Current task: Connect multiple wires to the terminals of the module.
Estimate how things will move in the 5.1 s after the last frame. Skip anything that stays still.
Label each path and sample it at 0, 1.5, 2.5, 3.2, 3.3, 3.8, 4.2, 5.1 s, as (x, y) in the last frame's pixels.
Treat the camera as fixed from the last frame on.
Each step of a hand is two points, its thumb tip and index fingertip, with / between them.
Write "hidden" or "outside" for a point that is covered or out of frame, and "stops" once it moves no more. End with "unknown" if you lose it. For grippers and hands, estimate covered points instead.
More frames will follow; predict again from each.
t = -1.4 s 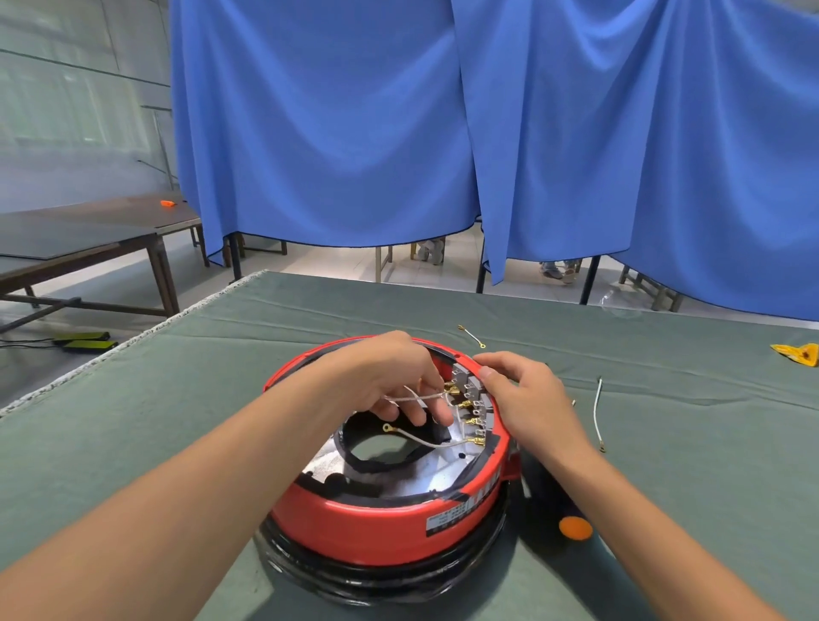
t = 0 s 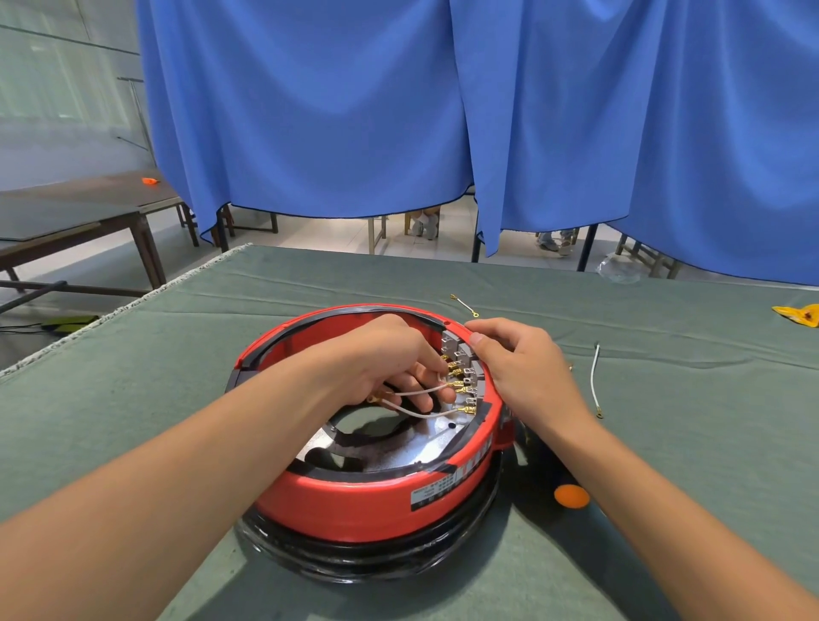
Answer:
left hand: (443, 367)/(444, 376) (444, 365)/(448, 377) (447, 363)/(445, 373) (456, 382)/(459, 385) (455, 380)/(457, 383) (437, 370)/(447, 374) (436, 368)/(448, 375) (444, 377)/(455, 385)
right hand: (474, 328)/(456, 324) (475, 331)/(481, 353) (477, 328)/(480, 363) (471, 329)/(476, 363) (470, 328)/(474, 362) (468, 331)/(469, 359) (469, 327)/(472, 360) (470, 328)/(474, 364)

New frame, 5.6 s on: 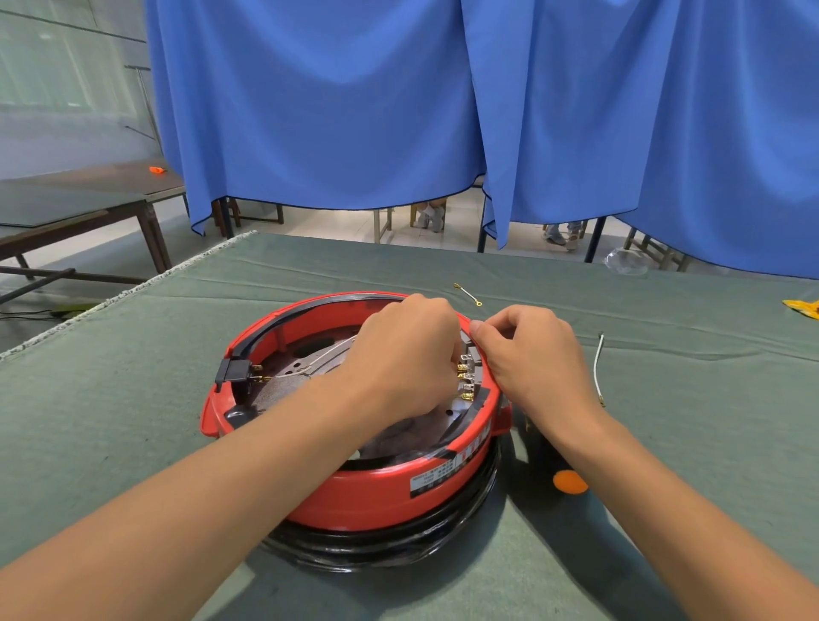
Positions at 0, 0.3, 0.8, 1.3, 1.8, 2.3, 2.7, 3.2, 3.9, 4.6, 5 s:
white wire with brass terminals: hidden hidden hidden (567, 374) (574, 371) (564, 346) (555, 323) (541, 289) (508, 264) hidden hidden
white wire with brass terminals: hidden hidden hidden hidden hidden hidden hidden hidden (570, 335) (523, 289) (493, 303)
left hand: (443, 357)/(453, 370) (437, 357)/(441, 378) (446, 313)/(455, 318) (505, 301)/(492, 308) (501, 307)/(473, 322) (503, 306)/(473, 323) (500, 307)/(473, 325) (518, 308)/(535, 326) (516, 278)/(521, 307) (499, 275)/(498, 305) (486, 296)/(493, 303)
right hand: (473, 314)/(473, 349) (472, 314)/(473, 344) (477, 311)/(483, 340) (577, 356)/(572, 359) (555, 358)/(589, 352) (583, 375)/(579, 368) (581, 380)/(588, 393) (534, 301)/(542, 312) (536, 294)/(544, 314) (524, 310)/(526, 330) (493, 317)/(492, 338)

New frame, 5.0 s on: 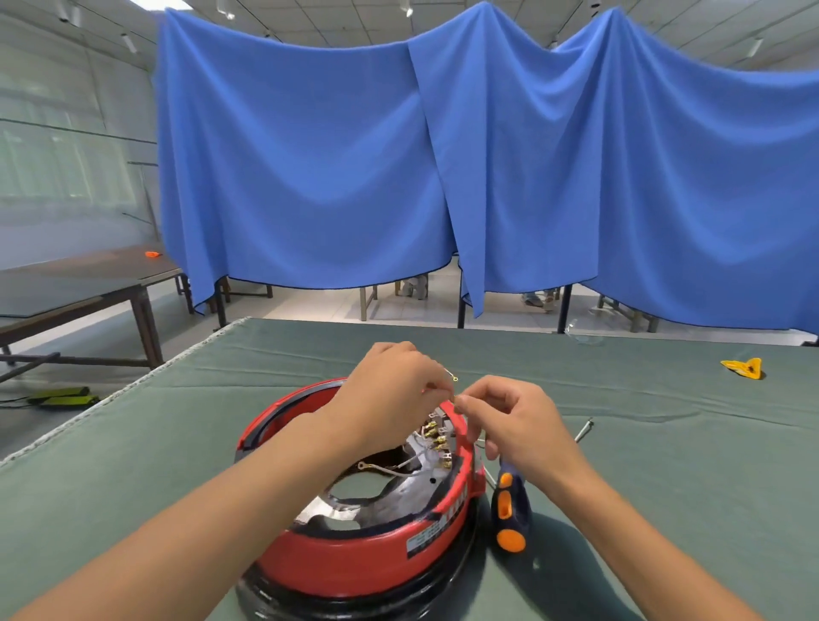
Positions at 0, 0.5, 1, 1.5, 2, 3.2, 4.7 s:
left hand: (450, 382)/(457, 387) (430, 390)/(429, 406) (405, 412)/(405, 420) (410, 414)/(411, 421) (409, 416)/(411, 424) (418, 415)/(412, 426) (473, 383)/(456, 394)
right hand: (457, 399)/(456, 418) (430, 387)/(428, 409) (441, 387)/(425, 386) (445, 389)/(424, 391) (444, 390)/(422, 393) (446, 391)/(426, 405) (554, 424)/(566, 436)

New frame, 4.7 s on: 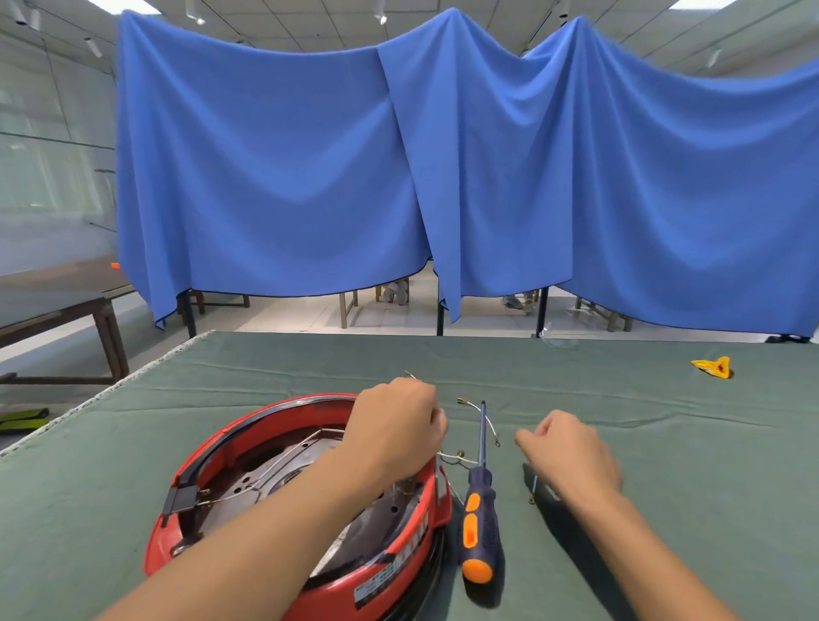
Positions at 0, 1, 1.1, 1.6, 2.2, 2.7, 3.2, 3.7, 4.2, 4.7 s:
white wire with brass terminals: (534, 484) (523, 445) (514, 455) (426, 399) (443, 386) (453, 411) (419, 423) (397, 429) (353, 459) (326, 497)
white wire with brass terminals: hidden hidden hidden hidden hidden hidden hidden (477, 408) (452, 430) (447, 426)
left hand: (440, 397)/(422, 409) (434, 404)/(426, 424) (435, 404)/(427, 425) (418, 366)/(430, 394) (444, 381)/(454, 410) (459, 404)/(465, 423) (442, 388)/(455, 407) (443, 390)/(456, 405) (413, 423)/(413, 436) (387, 472)/(385, 478)
right hand: (526, 436)/(538, 448) (541, 473)/(540, 473) (539, 468)/(542, 468) (448, 422)/(446, 435) (450, 369)/(449, 383) (460, 378)/(468, 402) (445, 379)/(449, 387) (448, 365)/(449, 393) (424, 387)/(431, 413) (418, 420)/(422, 426)

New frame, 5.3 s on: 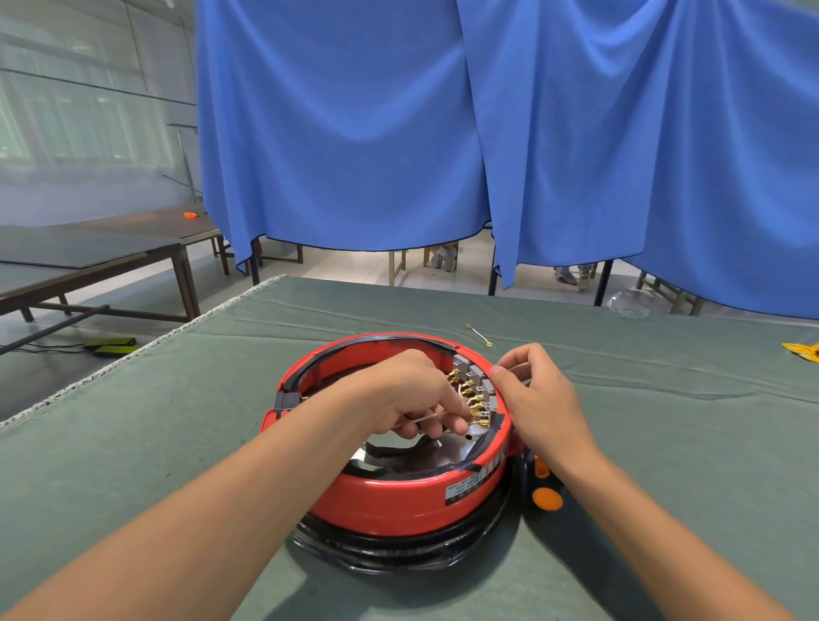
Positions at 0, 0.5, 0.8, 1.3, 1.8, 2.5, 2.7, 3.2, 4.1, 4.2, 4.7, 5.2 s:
left hand: (462, 412)/(463, 416) (462, 411)/(461, 417) (460, 413)/(461, 418) (463, 414)/(463, 419) (464, 409)/(466, 417) (467, 409)/(470, 414) (463, 398)/(477, 410) (462, 393)/(471, 401) (466, 397)/(474, 405) stops

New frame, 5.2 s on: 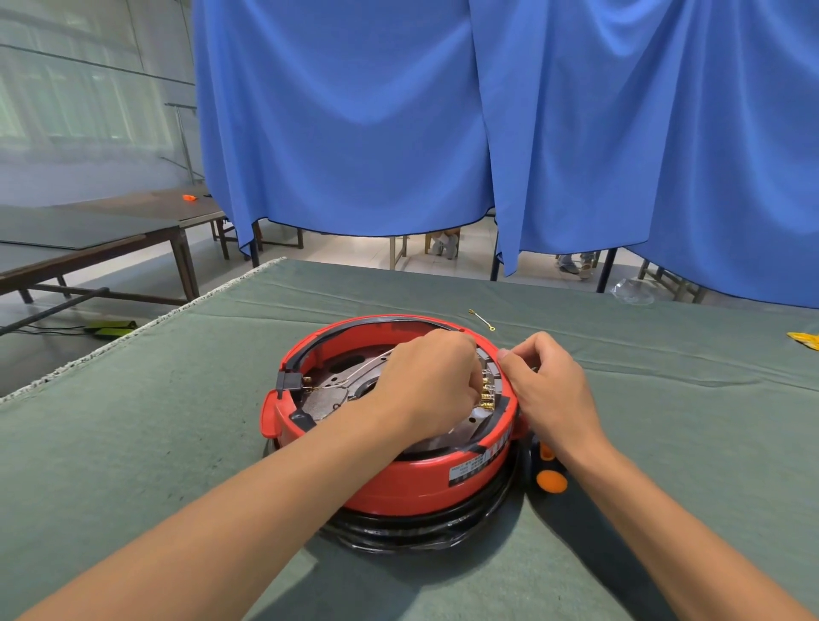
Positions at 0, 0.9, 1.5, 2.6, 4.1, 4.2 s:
white wire with brass terminals: hidden hidden (555, 348) (555, 348) (583, 345) (569, 335)
left hand: (471, 380)/(482, 390) (466, 379)/(480, 385) (448, 348)/(472, 355) (488, 332)/(502, 332) (487, 338)/(500, 338) (481, 325)/(494, 332)
right hand: (500, 347)/(506, 366) (520, 337)/(523, 370) (487, 369)/(526, 406) (581, 370)/(580, 375) (621, 300)/(618, 313) (611, 301)/(606, 313)

